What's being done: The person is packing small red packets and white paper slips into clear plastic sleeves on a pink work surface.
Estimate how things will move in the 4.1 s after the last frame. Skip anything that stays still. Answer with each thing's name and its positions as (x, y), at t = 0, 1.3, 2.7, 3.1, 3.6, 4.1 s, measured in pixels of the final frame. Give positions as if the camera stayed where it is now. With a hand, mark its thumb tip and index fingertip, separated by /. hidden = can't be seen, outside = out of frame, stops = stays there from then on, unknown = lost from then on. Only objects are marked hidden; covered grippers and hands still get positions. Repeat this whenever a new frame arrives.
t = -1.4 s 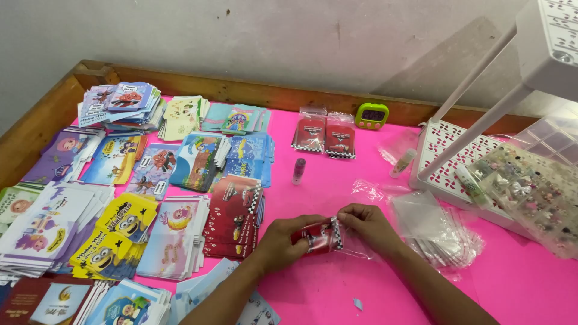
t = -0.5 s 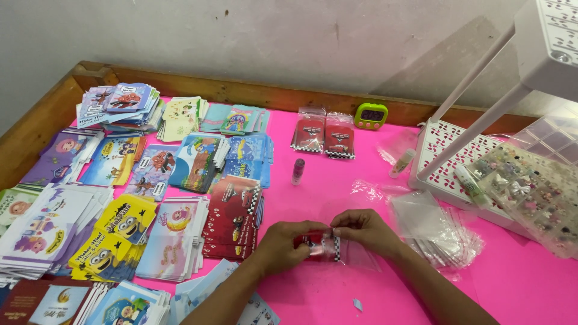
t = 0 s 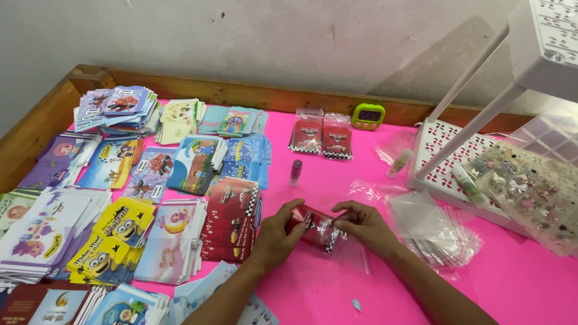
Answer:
red Cars packet: (315, 227) (318, 224) (320, 227) (322, 230) (325, 236) (329, 239)
left hand: (301, 228)/(303, 200) (301, 223)/(302, 201) (303, 226)/(303, 206) (304, 227)/(305, 207) (304, 229)/(311, 214) (315, 233)/(315, 219)

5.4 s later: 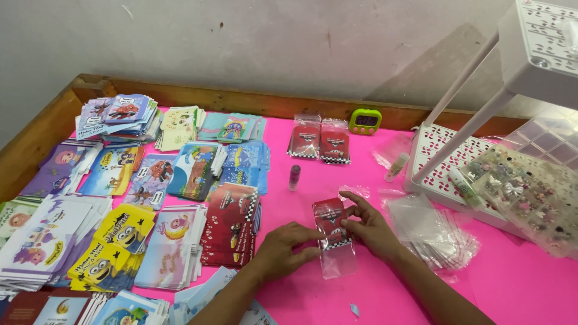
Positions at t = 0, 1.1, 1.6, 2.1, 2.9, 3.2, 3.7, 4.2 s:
red Cars packet: (331, 223) (331, 232) (332, 234) (331, 243) (333, 255) stops
left hand: (318, 254)/(324, 237) (314, 250)/(320, 240) (314, 250)/(320, 242) (317, 252)/(323, 245) stops
right hand: (343, 224)/(341, 192) (342, 229)/(337, 205) (342, 232)/(333, 207) (342, 234)/(333, 216) (342, 233)/(334, 229) (340, 239)/(332, 225) (338, 239)/(330, 225) (337, 238)/(331, 230)

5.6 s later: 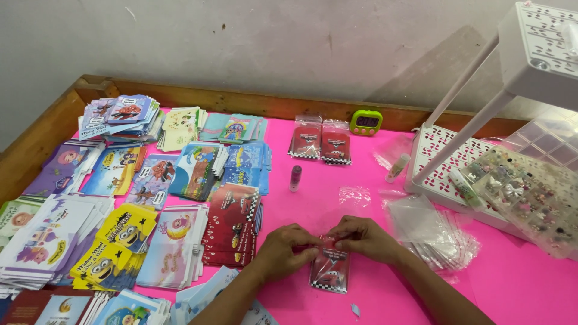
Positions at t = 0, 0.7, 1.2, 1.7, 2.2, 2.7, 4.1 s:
red Cars packet: (331, 266) (329, 269) (329, 261) (329, 262) (332, 262) (331, 240) (333, 202)
clear plastic sleeve: (331, 263) (329, 265) (329, 257) (329, 258) (332, 259) (331, 233) (334, 198)
left hand: (314, 253)/(321, 245) (313, 255)/(321, 248) (314, 250)/(321, 241) (314, 253)/(326, 229) (314, 253)/(324, 231) (311, 248)/(317, 211) (314, 253)/(323, 238)
right hand: (338, 247)/(327, 237) (337, 245)/(327, 239) (338, 251)/(327, 228) (339, 249)/(326, 230) (339, 252)/(327, 235) (340, 247)/(339, 196) (345, 225)/(352, 217)

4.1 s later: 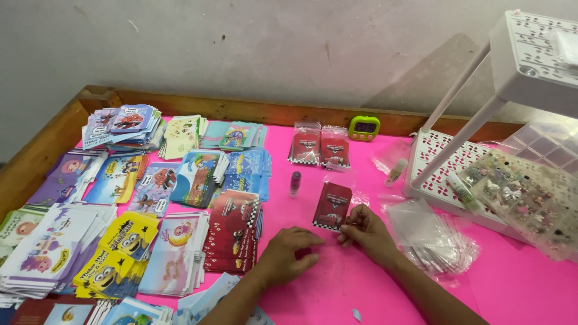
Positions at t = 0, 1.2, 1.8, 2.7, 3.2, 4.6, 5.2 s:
red Cars packet: (332, 207) (319, 164) (334, 150) stops
clear plastic sleeve: (333, 203) (319, 161) (334, 145) stops
purple glue stick: (294, 183) (294, 183) (294, 183) (294, 183) (294, 183) (325, 178) (314, 177)
unfolded red envelope with white back: (231, 230) (231, 230) (231, 230) (231, 230) (233, 227) (293, 211) (299, 232)
left hand: (313, 259)/(323, 244) (311, 254)/(317, 248) (313, 254)/(318, 249) (270, 224)/(272, 205) (260, 221)/(256, 211) (274, 217)/(265, 196) (286, 235)/(282, 203)
right hand: (345, 230)/(351, 222) (326, 190)/(325, 181) (315, 166)/(315, 159) (313, 173)/(312, 166) (295, 201)/(303, 171) (321, 188)/(323, 177) (316, 193)/(318, 179)

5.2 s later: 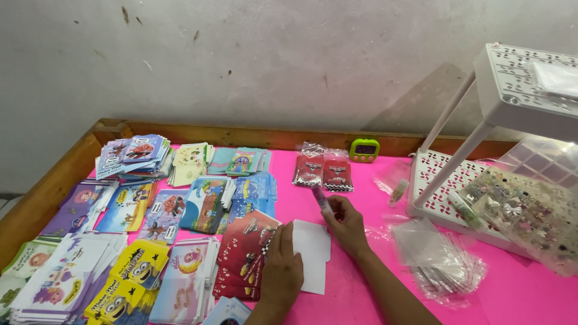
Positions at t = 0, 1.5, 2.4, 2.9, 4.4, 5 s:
purple glue stick: (322, 200) (317, 209) (326, 215) (334, 217) (299, 232) (303, 223)
left hand: (296, 258)/(291, 226) (338, 287)/(329, 262) stops
right hand: (324, 214)/(325, 201) (317, 217)/(317, 195) (330, 222)/(326, 204) (335, 223)/(330, 207) (301, 237)/(297, 223) (307, 227)/(304, 210)

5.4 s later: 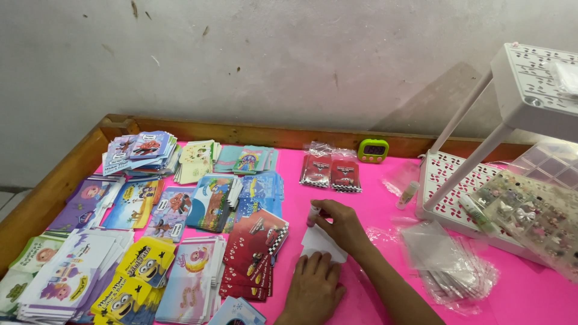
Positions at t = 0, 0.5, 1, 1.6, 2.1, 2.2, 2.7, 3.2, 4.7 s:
purple glue stick: (313, 215) (316, 208) (329, 200) (339, 199) stops
unfolded red envelope with white back: (321, 251) (321, 250) (322, 250) (321, 253) (324, 264) stops
left hand: (343, 287)/(337, 264) (343, 287)/(337, 264) (342, 286)/(337, 265) (343, 287)/(332, 264) (300, 251)/(304, 240) (298, 250)/(303, 240) (299, 252)/(302, 242) (302, 252)/(302, 243) (307, 253)/(303, 250)
right hand: (313, 220)/(312, 203) (317, 218)/(318, 204) (335, 209)/(335, 192) (334, 209)/(340, 197) (332, 203)/(339, 200) (333, 208)/(339, 198) (332, 235)/(333, 218) (333, 239)/(328, 222) (336, 246)/(339, 229)

